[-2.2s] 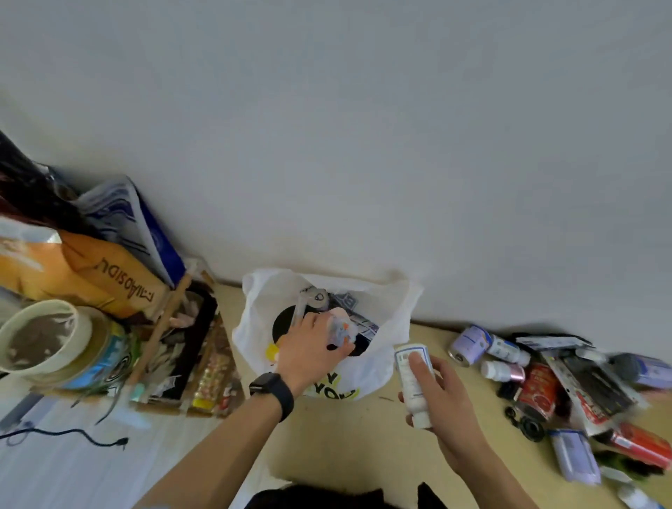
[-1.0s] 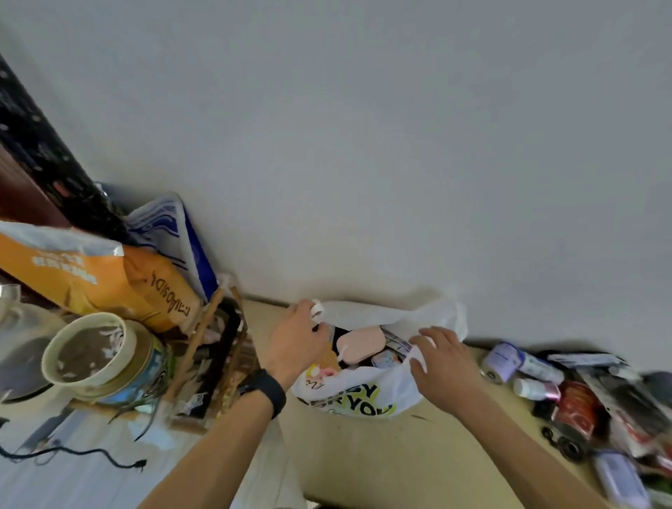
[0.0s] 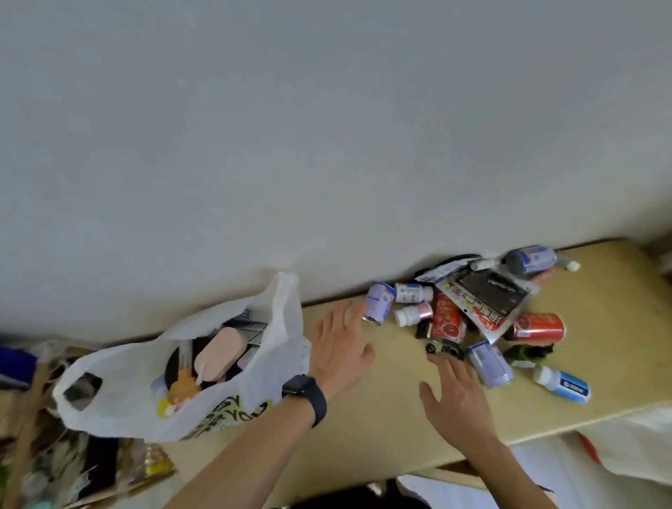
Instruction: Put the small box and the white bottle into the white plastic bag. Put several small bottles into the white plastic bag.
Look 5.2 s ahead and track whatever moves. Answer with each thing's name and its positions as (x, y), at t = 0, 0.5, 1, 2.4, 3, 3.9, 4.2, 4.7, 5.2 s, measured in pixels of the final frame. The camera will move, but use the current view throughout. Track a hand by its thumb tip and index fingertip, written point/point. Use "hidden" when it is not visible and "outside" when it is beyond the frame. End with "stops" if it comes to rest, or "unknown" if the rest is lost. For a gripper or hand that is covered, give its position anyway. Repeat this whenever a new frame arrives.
white plastic bag: (200, 373) (200, 373) (200, 373) (200, 373) (229, 371) (229, 370) (231, 369) (209, 371) (225, 370)
lavender-blue can: (378, 302) (378, 299) (348, 351) (287, 324) (293, 316) stops
white bottle with pink label: (414, 314) (409, 314) (395, 309) (279, 337) (279, 349) (149, 387) (139, 397) (121, 414) hidden
left hand: (367, 346)/(360, 303) (387, 309)/(363, 301) (355, 355)/(328, 343) (274, 334)/(264, 317) (97, 378)/(92, 395) (70, 363)/(89, 381) (103, 355)/(103, 358) (271, 338)/(265, 308) (421, 345)/(417, 323)
right hand: (421, 389)/(429, 362) (417, 340)/(415, 316) (400, 326)/(401, 305) (277, 307)/(270, 323) (286, 317)/(285, 325) (172, 382)/(182, 356) (275, 361)/(283, 333) (337, 397)/(329, 390) (480, 399)/(487, 379)

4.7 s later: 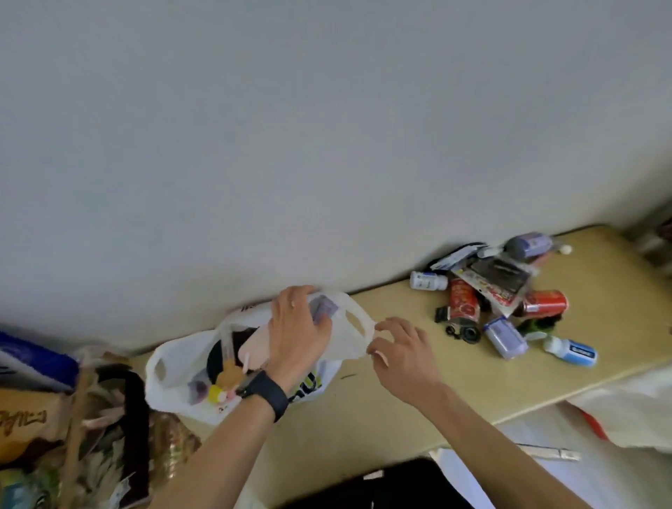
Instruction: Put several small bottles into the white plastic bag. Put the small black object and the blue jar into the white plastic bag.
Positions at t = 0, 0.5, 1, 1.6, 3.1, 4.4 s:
white plastic bag: (252, 362) (268, 360) stops
small black gadget: (462, 332) (462, 332) (461, 333) (417, 352) (253, 350) hidden
lavender-blue can: (505, 337) (505, 337) (494, 335) (494, 360) (351, 365) (204, 345)
left hand: (322, 315)/(313, 290) (447, 319)/(440, 301) (454, 324)/(445, 306) (414, 342)/(417, 339) (234, 345)/(242, 325) (153, 323)/(162, 338)
right hand: (381, 368)/(374, 362) (504, 363)/(507, 345) (495, 344)/(509, 324) (488, 357)/(486, 360) (339, 380)/(340, 365) (252, 343)/(259, 331)

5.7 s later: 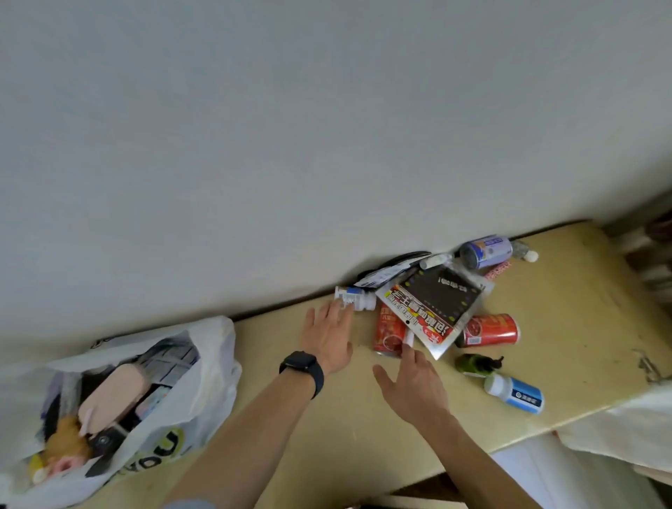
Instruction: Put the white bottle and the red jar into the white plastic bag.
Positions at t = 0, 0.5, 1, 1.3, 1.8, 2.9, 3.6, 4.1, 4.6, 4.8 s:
white plastic bag: (126, 411) (126, 411) (126, 411) (126, 411) (126, 411) (92, 432) (98, 427) (134, 404) stops
white pill bottle with printed label: (355, 298) (342, 327) (275, 393) (153, 400) (127, 415) (127, 415) (127, 415) (127, 415) hidden hidden
red can: (391, 332) (376, 333) (352, 366) (295, 407) (131, 494) outside (11, 436) stops
left hand: (349, 342)/(349, 303) (339, 336)/(329, 323) (286, 415)/(267, 396) (155, 427)/(134, 407) (68, 443)/(57, 415) outside outside outside (164, 409)/(147, 363) (290, 421)/(296, 372)
right hand: (376, 363)/(405, 344) (363, 354)/(399, 344) (336, 384)/(363, 377) (272, 432)/(288, 403) outside/(139, 469) outside (15, 456)/(68, 381) (171, 383)/(168, 344) (279, 451)/(275, 421) (374, 468)/(376, 434)

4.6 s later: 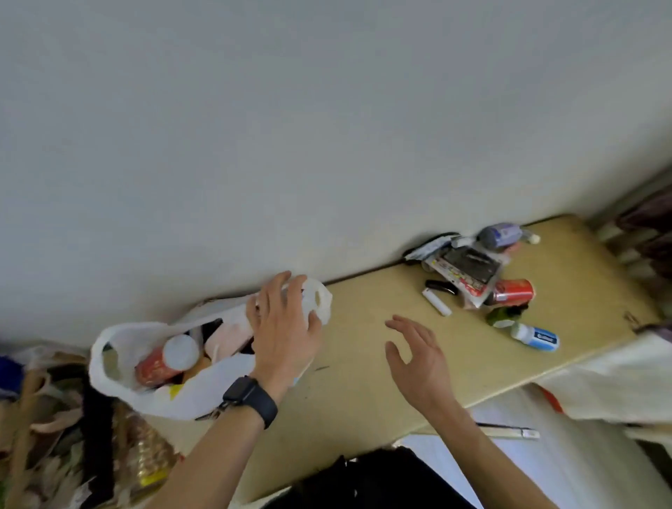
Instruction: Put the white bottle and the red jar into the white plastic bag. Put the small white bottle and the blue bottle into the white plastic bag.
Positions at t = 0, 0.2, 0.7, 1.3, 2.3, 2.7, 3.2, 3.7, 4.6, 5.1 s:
white plastic bag: (210, 357) (210, 357) (210, 357) (210, 357) (210, 357) (210, 357) (250, 351) (256, 346) (213, 354) (213, 354)
small slim white bottle: (437, 302) (437, 302) (437, 302) (414, 336) (247, 329) (248, 333) (250, 338) stops
blue bottle with white cap: (537, 337) (537, 337) (537, 337) (504, 369) (320, 347) (292, 327) (214, 338) (222, 335) stops
left hand: (310, 317)/(302, 280) (388, 334)/(389, 300) (430, 322)/(446, 301) (403, 338)/(410, 326) (236, 337)/(235, 322) (151, 361)/(135, 317) (89, 344)/(109, 353) (119, 330)/(126, 334) (458, 333)/(451, 306) (463, 273)/(456, 283)
right hand: (390, 348)/(386, 326) (453, 362)/(451, 340) (536, 346)/(545, 328) (500, 378)/(513, 375) (317, 374)/(304, 348) (283, 350)/(286, 332) (223, 344)/(210, 319) (274, 344)/(274, 299) (498, 360)/(497, 338) (498, 318)/(506, 306)

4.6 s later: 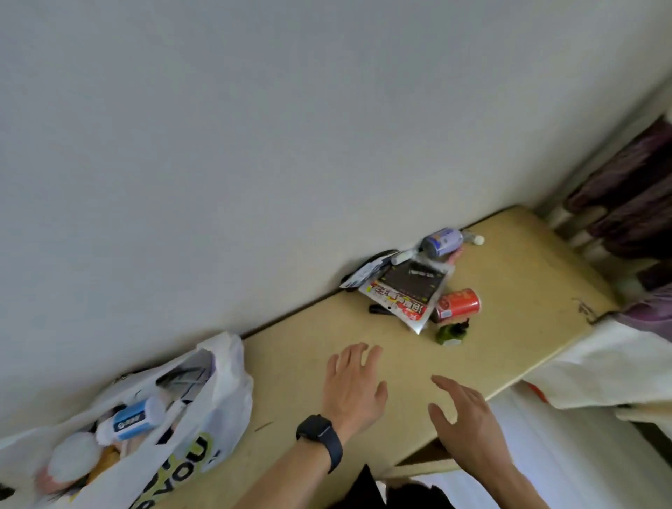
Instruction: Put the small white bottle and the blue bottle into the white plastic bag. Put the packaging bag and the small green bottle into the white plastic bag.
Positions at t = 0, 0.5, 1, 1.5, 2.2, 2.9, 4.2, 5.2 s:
white plastic bag: (142, 430) (142, 430) (142, 430) (142, 430) (142, 430) (142, 430) (181, 414) (174, 428)
dark printed packaging bag: (407, 288) (406, 289) (400, 282) (303, 335) (194, 430) (164, 486) (17, 457) (47, 416)
small green spray bottle: (453, 333) (452, 335) (473, 347) (411, 360) (266, 445) (236, 485) (59, 459) (93, 392)
left hand: (386, 380)/(379, 346) (399, 299)/(395, 309) (393, 275)/(399, 269) (286, 311)/(292, 323) (193, 470)/(141, 391) (172, 493)/(141, 498) outside outside
right hand: (431, 405)/(431, 376) (442, 342)/(454, 324) (468, 334)/(467, 346) (372, 326)/(378, 313) (211, 412)/(222, 414) (159, 485)/(158, 452) (42, 460)/(28, 454) (69, 392)/(67, 382)

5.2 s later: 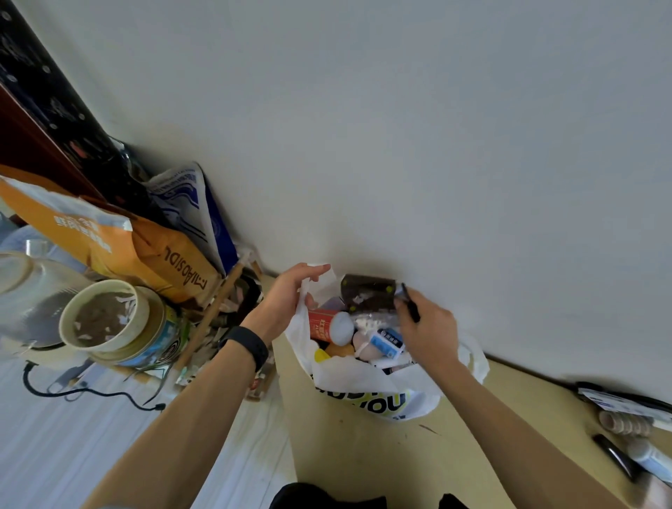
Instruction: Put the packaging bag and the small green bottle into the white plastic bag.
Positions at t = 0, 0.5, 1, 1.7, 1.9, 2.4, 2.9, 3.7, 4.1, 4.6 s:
white plastic bag: (373, 362) (383, 356) (384, 362) (383, 359) (381, 357) (380, 357) (365, 352) (364, 357) (341, 346) (341, 346)
dark printed packaging bag: (370, 297) (365, 320) (337, 307) (345, 305) stops
small green spray bottle: (412, 311) (386, 355) (378, 348) (367, 340) (377, 358) (392, 385) (403, 395) hidden hidden hidden
left hand: (328, 264)/(325, 279) (335, 262)/(333, 278) (333, 276)/(327, 302) (330, 296)/(325, 300) (321, 300)/(319, 301) (335, 308)/(329, 308) (325, 298)/(322, 298) (334, 302)/(317, 275) (542, 412)/(555, 379) outside/(661, 478)
right hand: (401, 298)/(398, 288) (385, 347)/(374, 330) (357, 314)/(345, 295) (386, 296)/(379, 310) (392, 327)/(396, 348) (417, 425)/(431, 384) (467, 401)/(469, 410) (477, 418)/(466, 412) (575, 467)/(577, 440) outside

